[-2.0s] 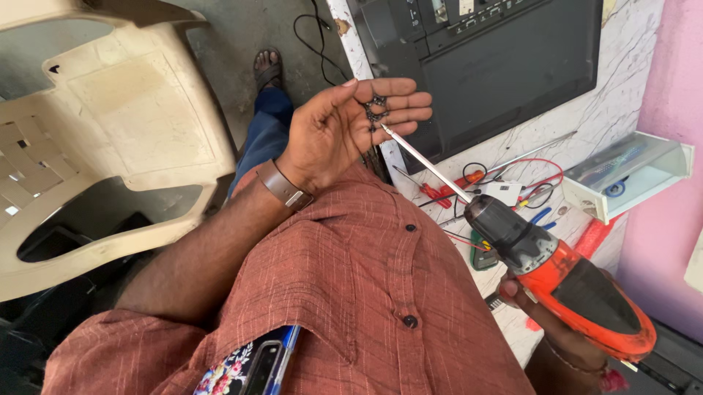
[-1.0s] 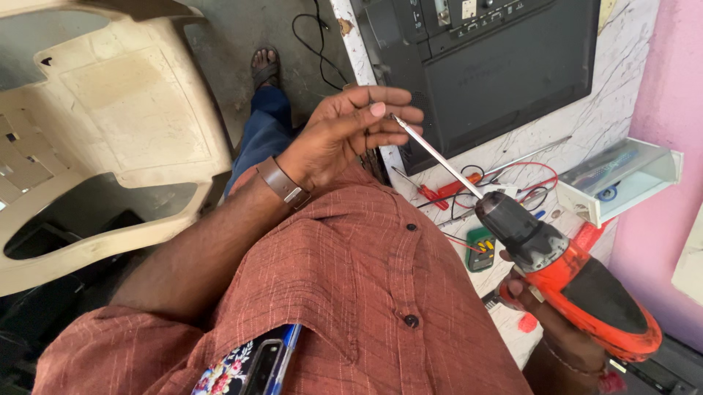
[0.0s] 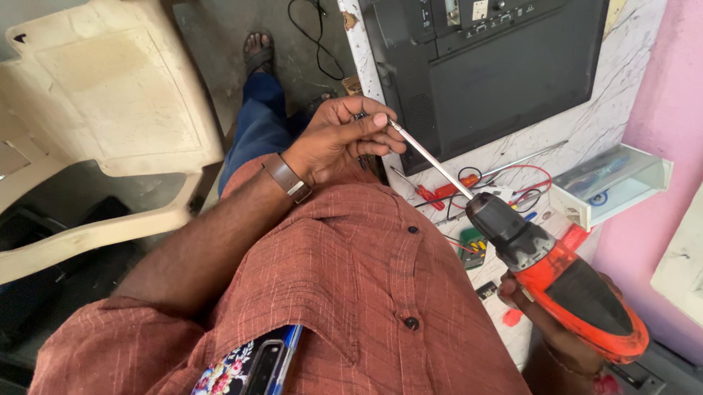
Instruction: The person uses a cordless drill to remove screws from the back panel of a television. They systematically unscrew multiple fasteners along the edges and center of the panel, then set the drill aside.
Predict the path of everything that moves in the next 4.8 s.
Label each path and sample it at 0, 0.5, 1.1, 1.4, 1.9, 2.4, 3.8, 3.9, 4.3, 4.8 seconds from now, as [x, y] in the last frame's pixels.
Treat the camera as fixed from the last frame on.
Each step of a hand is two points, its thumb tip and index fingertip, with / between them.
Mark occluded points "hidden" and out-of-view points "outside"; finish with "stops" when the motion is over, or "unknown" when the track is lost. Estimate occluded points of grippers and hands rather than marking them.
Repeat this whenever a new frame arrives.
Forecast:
orange and black cordless drill: [552, 274] [543, 245] [513, 154] [495, 147] [479, 144] [484, 150] [525, 259] [528, 261] [524, 277] [535, 300]
bunch of small black screws: [360, 116] hidden hidden hidden hidden hidden hidden hidden hidden [440, 134]
left hand: [378, 117]/[390, 117] [376, 106]/[390, 110] [360, 107]/[373, 115] [364, 105]/[376, 98] [367, 104]/[379, 92] [370, 103]/[383, 94] [382, 119]/[392, 128] [392, 122]/[401, 129] [427, 136]/[426, 145] [447, 110]/[464, 127]
right hand: [513, 294]/[526, 267] [516, 267]/[532, 244] [491, 191]/[502, 162] [478, 184]/[485, 142] [465, 182]/[467, 137] [473, 185]/[474, 159] [513, 282]/[519, 265] [522, 281]/[536, 252] [515, 298]/[518, 282] [514, 312]/[522, 292]

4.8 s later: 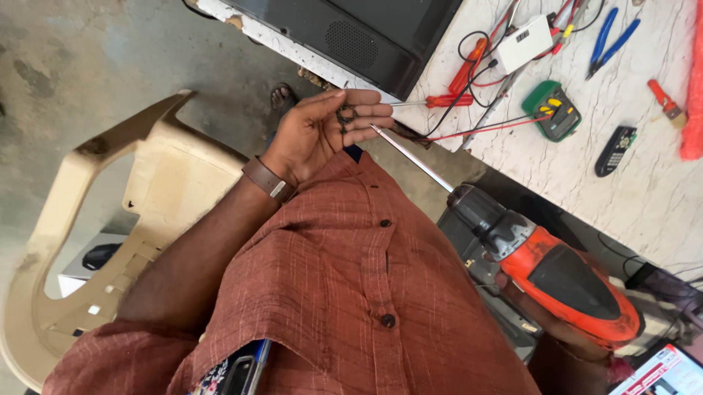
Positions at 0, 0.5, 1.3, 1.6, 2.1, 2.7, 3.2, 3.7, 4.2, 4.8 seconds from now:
orange and black cordless drill: [543, 266] [529, 276] [544, 263] [546, 260] [523, 262] [523, 262] [530, 255] [506, 243] [503, 243] [467, 220]
bunch of small black screws: [346, 116] [350, 117] [310, 117] [306, 116] [305, 114] [306, 117] [298, 119] hidden hidden hidden
left hand: [338, 88]/[376, 94] [322, 79]/[383, 88] [328, 121]/[343, 109] [328, 120]/[338, 115] [323, 115]/[323, 112] [317, 120]/[316, 121] [313, 123]/[312, 123] [298, 106]/[304, 110] [288, 90]/[299, 98] [316, 89]/[334, 93]
right hand: [516, 285]/[524, 259] [503, 290]/[521, 260] [519, 278]/[534, 248] [525, 272]/[534, 247] [492, 290]/[503, 258] [490, 280]/[527, 242] [500, 271]/[530, 241] [488, 264]/[515, 236] [469, 254]/[495, 229] [441, 248]/[462, 226]

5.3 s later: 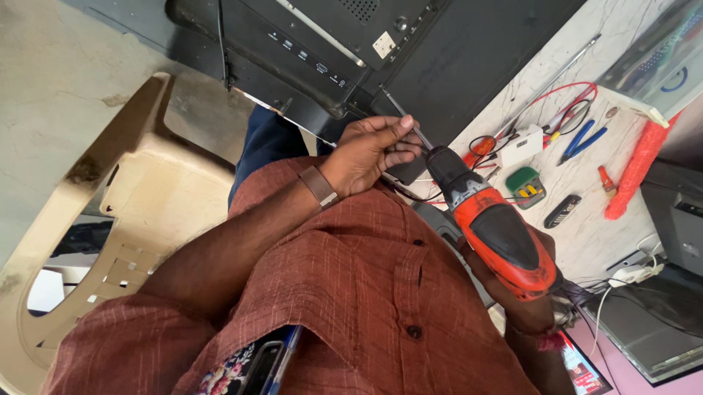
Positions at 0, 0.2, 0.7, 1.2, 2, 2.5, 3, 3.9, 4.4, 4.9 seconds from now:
orange and black cordless drill: [490, 222] [488, 219] [485, 221] [485, 216] [497, 237] [516, 282] [510, 282] [500, 286] [504, 277] [504, 274]
left hand: [404, 120]/[417, 129] [406, 121]/[418, 129] [410, 126]/[421, 138] [406, 124]/[419, 141] [395, 141]/[411, 143] [400, 117]/[402, 124] [405, 110]/[416, 115] [408, 96]/[416, 118] [412, 90]/[422, 115] [414, 92]/[425, 110]
right hand: [466, 244]/[476, 231] [465, 242]/[478, 228] [474, 248]/[485, 217] [476, 245]/[481, 220] [470, 259]/[481, 245] [491, 302]/[507, 282] [489, 301]/[502, 276] [482, 298]/[496, 276] [483, 292]/[495, 272] [486, 289]/[499, 270]

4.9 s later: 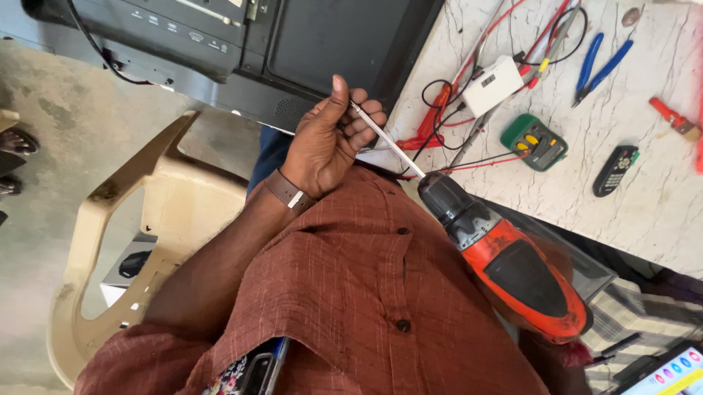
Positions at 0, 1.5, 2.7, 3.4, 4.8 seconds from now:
orange and black cordless drill: [501, 255] [472, 162] [495, 81] [501, 240] [488, 265]
left hand: [335, 82]/[360, 97] [359, 74]/[386, 81] [344, 125]/[351, 119] [307, 111]/[317, 99] [340, 117]/[353, 126]
right hand: [482, 275]/[495, 251] [440, 197]/[452, 178] [477, 138]/[475, 92] [478, 274]/[487, 247] [479, 281]/[481, 262]

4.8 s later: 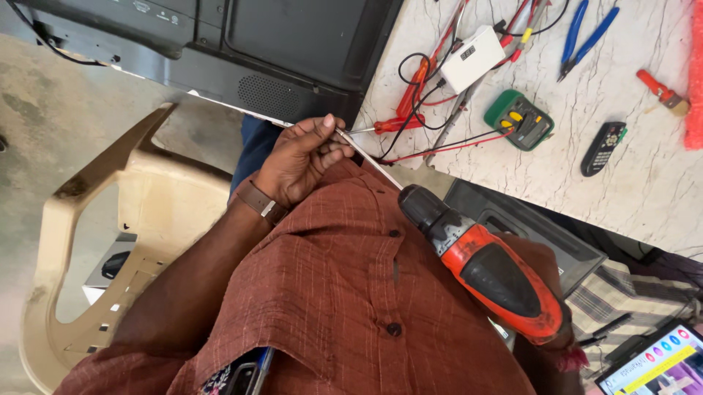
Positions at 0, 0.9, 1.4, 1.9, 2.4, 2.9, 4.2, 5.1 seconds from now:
orange and black cordless drill: [481, 261] [488, 262] [510, 261] [503, 257] [506, 255] [508, 251] [510, 248] [506, 254]
bunch of small black screws: hidden hidden [315, 111] [308, 109] [307, 103] [305, 106] [294, 115] [294, 117]
left hand: [326, 117]/[340, 126] [315, 113]/[329, 118] [285, 80]/[341, 80] [264, 76]/[334, 74] [248, 72]/[331, 67] [250, 73]/[330, 69] [311, 102]/[329, 101] [294, 88]/[314, 92]
right hand: [473, 277]/[474, 258] [479, 273]/[483, 251] [483, 268]/[488, 244] [488, 265]/[494, 242] [489, 264]/[495, 240] [489, 260]/[496, 235] [492, 263]/[503, 239] [507, 267]/[517, 242]

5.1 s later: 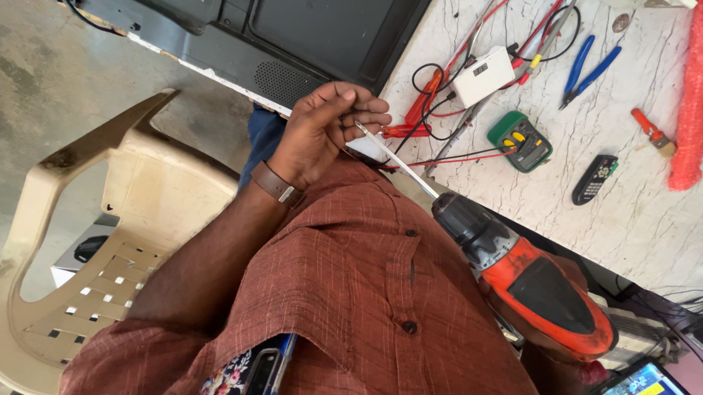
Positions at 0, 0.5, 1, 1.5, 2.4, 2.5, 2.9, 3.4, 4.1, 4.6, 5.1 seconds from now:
orange and black cordless drill: [521, 272] [525, 267] [524, 268] [514, 279] [467, 224] [466, 223] [451, 219] [440, 219] [435, 214] [462, 199] [533, 279]
bunch of small black screws: [342, 118] [336, 119] [335, 125] hidden hidden hidden hidden hidden hidden [308, 147] [325, 130]
left hand: [346, 90]/[364, 97] [348, 116]/[359, 108] [349, 124]/[361, 122] [359, 130]/[369, 135] [379, 126]/[397, 131] [380, 126]/[397, 131] [380, 127]/[398, 133] [381, 127]/[397, 134] [369, 145]/[384, 157] [301, 128]/[331, 127] [294, 102]/[354, 96]
right hand: [520, 285]/[533, 262] [508, 277]/[520, 254] [508, 279]/[521, 256] [505, 284]/[513, 259] [470, 244]/[472, 217] [470, 241]/[472, 215] [451, 237]/[453, 205] [437, 241]/[444, 200] [427, 233]/[440, 211] [453, 237]/[464, 195] [503, 292]/[528, 262]

